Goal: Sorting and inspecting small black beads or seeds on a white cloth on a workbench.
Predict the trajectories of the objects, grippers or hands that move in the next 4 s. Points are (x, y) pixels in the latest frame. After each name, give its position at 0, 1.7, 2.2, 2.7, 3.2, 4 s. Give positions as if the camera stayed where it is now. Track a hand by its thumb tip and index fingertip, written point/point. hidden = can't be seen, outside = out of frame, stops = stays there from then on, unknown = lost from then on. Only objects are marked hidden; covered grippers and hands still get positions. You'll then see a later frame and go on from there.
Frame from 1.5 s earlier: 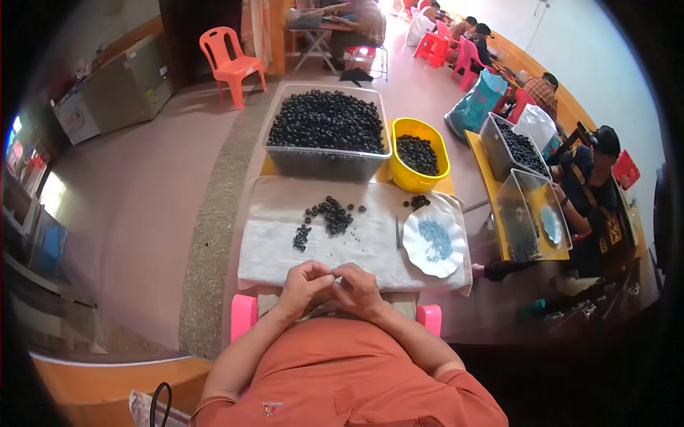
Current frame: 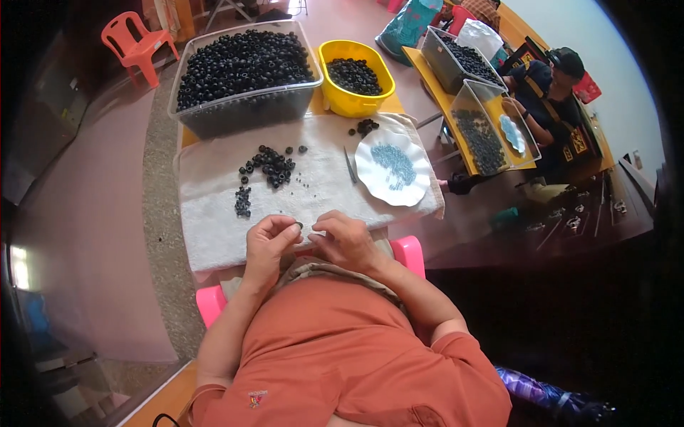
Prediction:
right hand: (315, 238)/(318, 227) (387, 178)/(384, 173) (333, 207)/(329, 204) (309, 227)/(307, 226) stops

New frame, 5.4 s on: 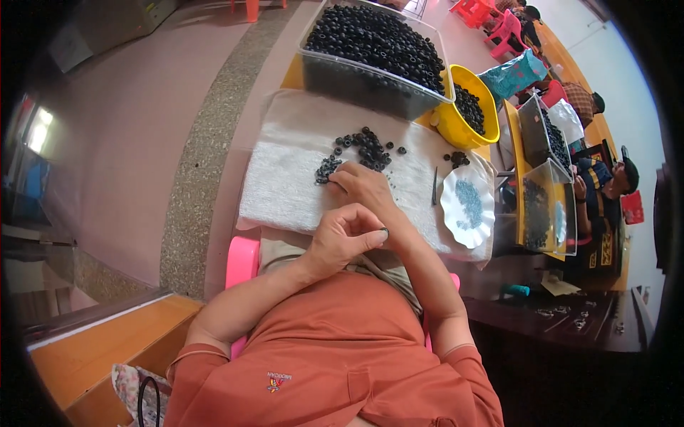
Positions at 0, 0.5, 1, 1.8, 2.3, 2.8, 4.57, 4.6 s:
small black ring-shaped bead: (383, 228) (380, 225) (376, 219) (372, 214) (374, 219) hidden (371, 219) (371, 219)
small black bead cap: hidden hidden hidden (380, 198) (374, 214) hidden hidden hidden
left hand: (381, 236)/(379, 229) (379, 231)/(376, 225) (373, 223)/(370, 219) (369, 218)/(366, 214) (372, 223)/(369, 215) (372, 227)/(367, 213) (365, 217)/(360, 211) (365, 217)/(360, 211)
right hand: (336, 188)/(335, 180) (353, 190)/(348, 183) (376, 193)/(374, 184) (385, 195)/(379, 191) (382, 216)/(377, 216) (380, 214)/(373, 222) (368, 225)/(373, 213) (368, 225)/(373, 213)

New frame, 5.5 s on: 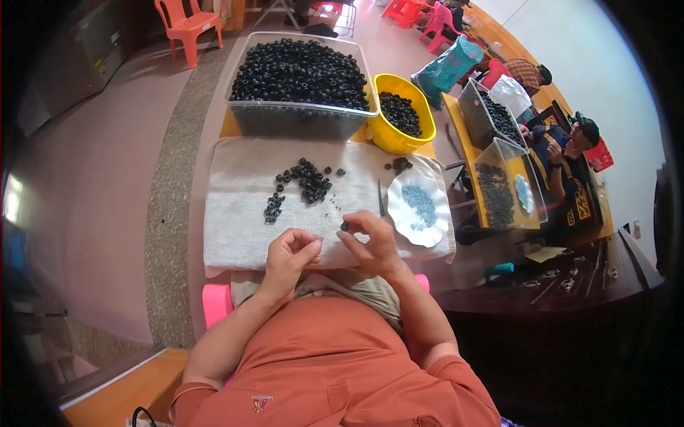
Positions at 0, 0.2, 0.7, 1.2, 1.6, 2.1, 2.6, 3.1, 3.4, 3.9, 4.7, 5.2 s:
small black ring-shaped bead: (345, 226) (360, 217) (369, 211) (385, 199) hidden hidden hidden hidden hidden hidden hidden hidden
right hand: (343, 235)/(347, 220) (356, 225)/(362, 211) (365, 218)/(370, 206) (384, 206)/(387, 194) (409, 131)/(416, 117) (345, 188)/(342, 175) (344, 180)/(340, 170) (336, 177)/(330, 164) (335, 177)/(331, 169) (336, 181)/(334, 173) (330, 196)/(327, 191) (329, 203)/(328, 194)

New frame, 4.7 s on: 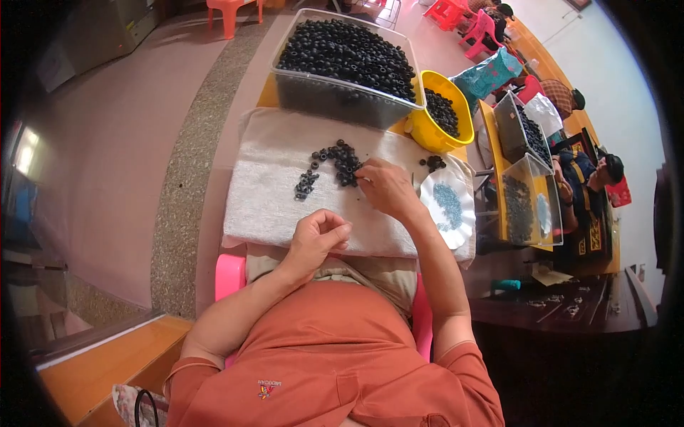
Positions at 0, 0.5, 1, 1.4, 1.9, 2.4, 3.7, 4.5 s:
small black ring-shaped bead: hidden (343, 193) (343, 193) (349, 196) (351, 218) hidden (349, 231) (349, 227)
right hand: (363, 182)/(361, 176) (361, 189)/(361, 180) (352, 196)/(352, 188) (350, 201)/(352, 194) (352, 226)/(354, 215) (345, 241)/(354, 228) (353, 238)/(349, 225) (384, 244)/(385, 232)

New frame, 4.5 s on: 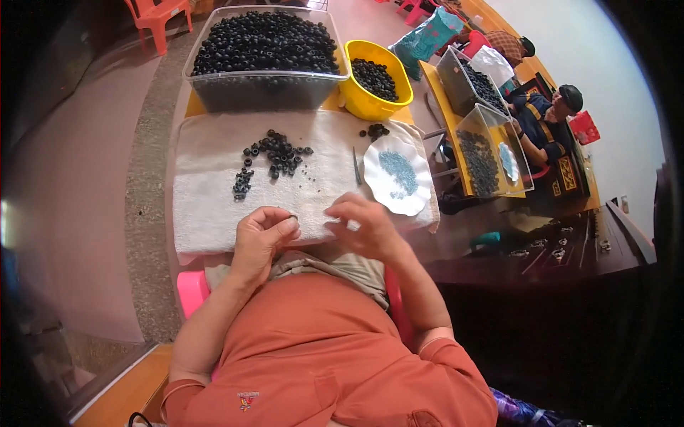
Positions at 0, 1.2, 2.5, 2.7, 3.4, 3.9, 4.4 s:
right hand: (334, 226)/(331, 214) (395, 195)/(396, 194) (397, 193)/(394, 189) (399, 183)/(399, 178) (397, 187)/(399, 183) (397, 181)/(398, 177) (392, 174)/(386, 173)

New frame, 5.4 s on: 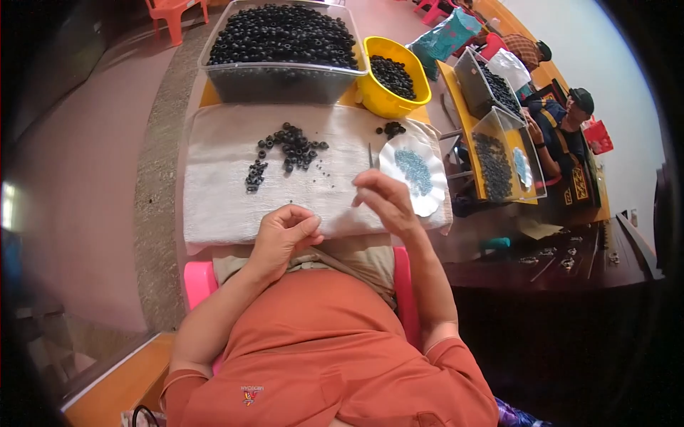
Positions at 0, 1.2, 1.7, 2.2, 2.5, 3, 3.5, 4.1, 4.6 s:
small black bead cap: hidden hidden hidden hidden hidden hidden hidden (313, 190) (310, 208)
left hand: (314, 219)/(313, 218) (316, 223)/(312, 226) (309, 214)/(308, 215) (305, 211)/(305, 209) (306, 212)/(305, 208) (306, 211)/(304, 209) (305, 210)/(303, 206) (302, 209)/(300, 205) (308, 213)/(306, 209)
right hand: (361, 195)/(356, 187) (325, 231)/(322, 226) (318, 223)/(313, 214) (315, 189)/(312, 184) (282, 179)/(276, 168) (274, 169)/(268, 162) (294, 170)/(284, 164) (319, 184)/(316, 179) (320, 213)/(317, 208)

